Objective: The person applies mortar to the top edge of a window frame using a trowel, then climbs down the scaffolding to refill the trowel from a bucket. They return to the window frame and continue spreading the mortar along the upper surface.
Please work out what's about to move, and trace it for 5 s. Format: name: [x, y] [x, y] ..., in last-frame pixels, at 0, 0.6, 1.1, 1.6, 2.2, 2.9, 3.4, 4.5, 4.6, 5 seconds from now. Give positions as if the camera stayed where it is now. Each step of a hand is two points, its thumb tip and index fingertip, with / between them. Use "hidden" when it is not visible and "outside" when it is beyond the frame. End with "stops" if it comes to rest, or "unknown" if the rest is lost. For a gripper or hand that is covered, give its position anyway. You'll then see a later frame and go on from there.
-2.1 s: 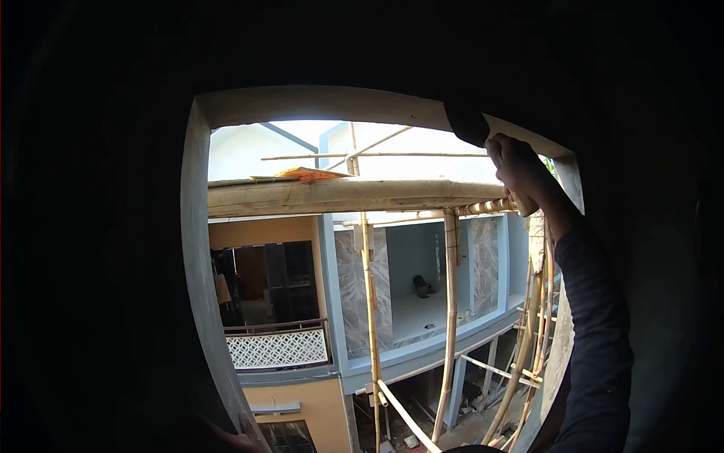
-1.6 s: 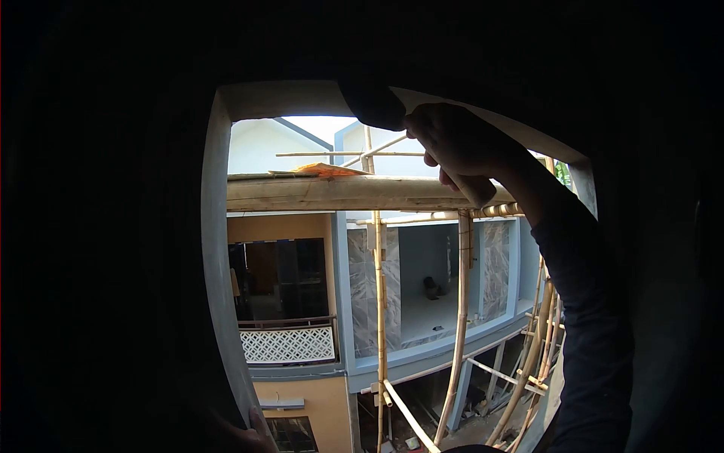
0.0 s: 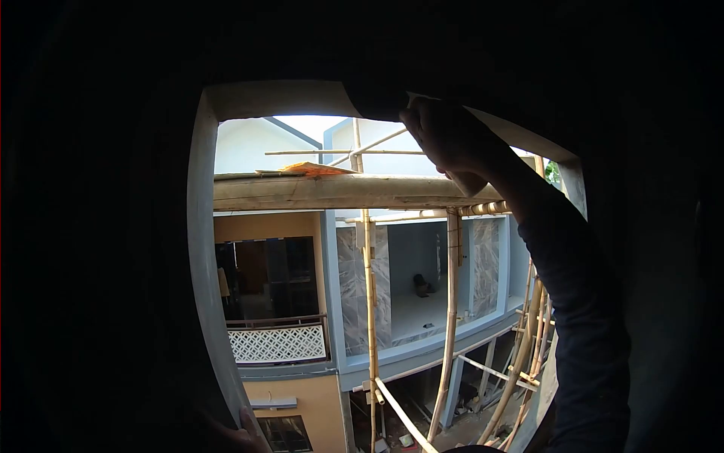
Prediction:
metal trowel with wooden handle: [382, 104] [387, 109] [515, 139] [388, 109] [445, 90] [366, 69] [481, 94] [409, 106] [407, 108] [350, 109]
right hand: [419, 126]/[415, 115] [414, 127]/[424, 128] [523, 153]/[523, 156] [418, 132]/[421, 123] [487, 124]/[494, 108] [427, 73]/[435, 62] [514, 105]/[511, 86] [405, 172]/[410, 158] [399, 169]/[406, 155] [358, 150]/[367, 136]

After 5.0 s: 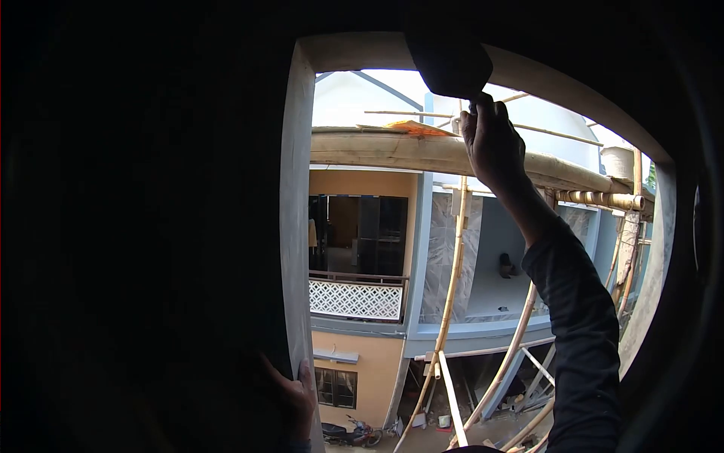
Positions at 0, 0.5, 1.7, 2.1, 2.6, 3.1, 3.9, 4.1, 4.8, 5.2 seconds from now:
metal trowel with wooden handle: [456, 68] [429, 64] [418, 55] [421, 72] [422, 111] [444, 115] [528, 53] [462, 52] [491, 51] [555, 55]
right hand: [466, 112]/[474, 97] [424, 105]/[436, 96] [406, 92]/[419, 80] [410, 110]/[422, 96] [425, 154]/[438, 139] [487, 159]/[489, 169] [543, 51]/[556, 73] [499, 50]/[516, 70] [519, 49]/[536, 78] [573, 65]/[580, 75]

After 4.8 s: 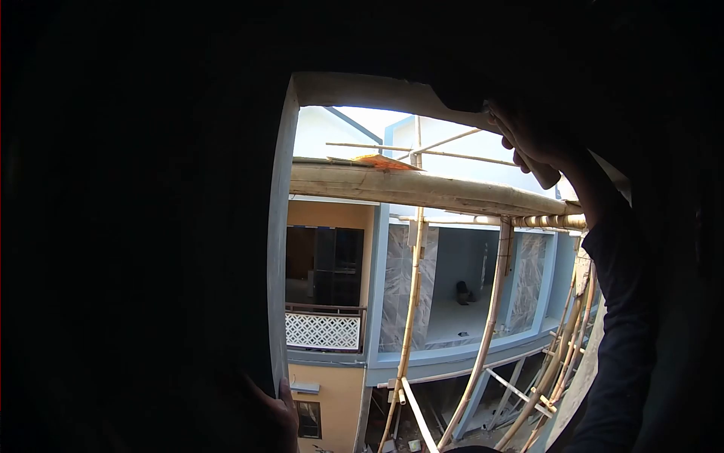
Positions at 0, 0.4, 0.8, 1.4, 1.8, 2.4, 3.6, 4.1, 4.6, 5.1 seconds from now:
metal trowel with wooden handle: [465, 97] [519, 99] [416, 74] [427, 72] [472, 100] [340, 81] [438, 84] [428, 101] [457, 118] [476, 120]
right hand: [489, 98]/[501, 121] [534, 108]/[540, 116] [464, 101]/[466, 84] [487, 85]/[500, 81] [516, 106]/[528, 87] [406, 60]/[427, 42] [470, 95]/[481, 100] [495, 104]/[502, 127] [483, 120]/[484, 150] [495, 133]/[501, 147]

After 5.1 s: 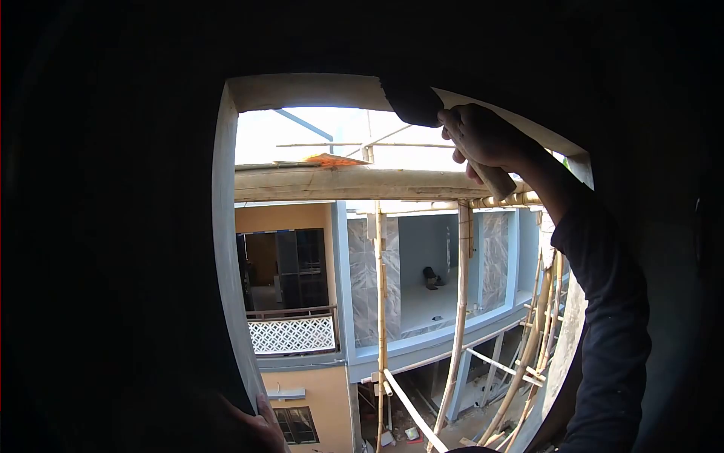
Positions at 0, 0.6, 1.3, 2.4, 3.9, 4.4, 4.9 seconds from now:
metal trowel with wooden handle: [420, 106] [320, 105] [449, 119] [342, 62] outside [561, 422] [568, 431]
left hand: [258, 400]/[213, 392] [255, 401]/[213, 391] [262, 394]/[216, 390] [255, 406]/[214, 398] [270, 397]/[223, 396] [264, 391]/[212, 394] [306, 406]/[285, 404]
right hand: [441, 118]/[449, 132] [337, 124]/[360, 130] [470, 123]/[465, 149] [402, 79]/[412, 56] outside [548, 438]/[546, 439] [550, 446]/[552, 446]

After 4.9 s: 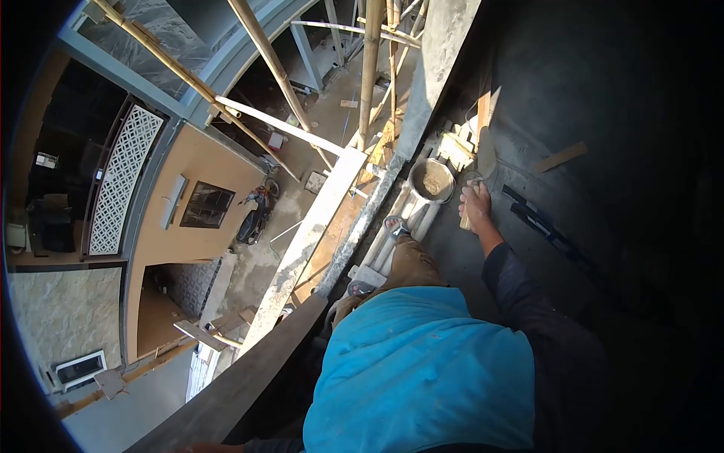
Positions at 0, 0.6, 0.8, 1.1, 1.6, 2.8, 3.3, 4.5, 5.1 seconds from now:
metal trowel with wooden handle: [485, 162] [454, 184] [444, 183] [436, 177] [434, 178] [423, 175] [351, 159] hidden [240, 240]
left hand: [164, 436]/outside [373, 302]/[343, 301] [376, 294]/[343, 296] [376, 296]/[345, 294] [378, 295]/[348, 293] [370, 288]/[341, 284] [181, 379]/[172, 436] unknown
right hand: [465, 185]/[468, 182] [455, 203]/[461, 198] [451, 202]/[454, 197] [438, 191]/[442, 192] [433, 189]/[437, 190] [423, 193]/[430, 187] [368, 171]/[369, 159] unknown

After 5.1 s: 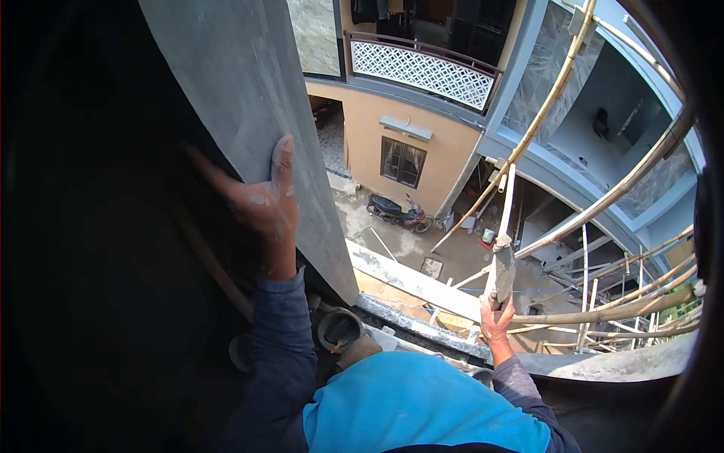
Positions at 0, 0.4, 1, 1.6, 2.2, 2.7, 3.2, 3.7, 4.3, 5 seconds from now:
metal trowel with wooden handle: [503, 272] [545, 244] [676, 158] hidden hidden hidden hidden hidden hidden hidden
left hand: [301, 139]/[184, 140] [295, 149]/[188, 146] [287, 152]/[192, 145] unknown
right hand: [483, 298]/[496, 289] [495, 280]/[512, 266] [628, 247]/[638, 212] unknown

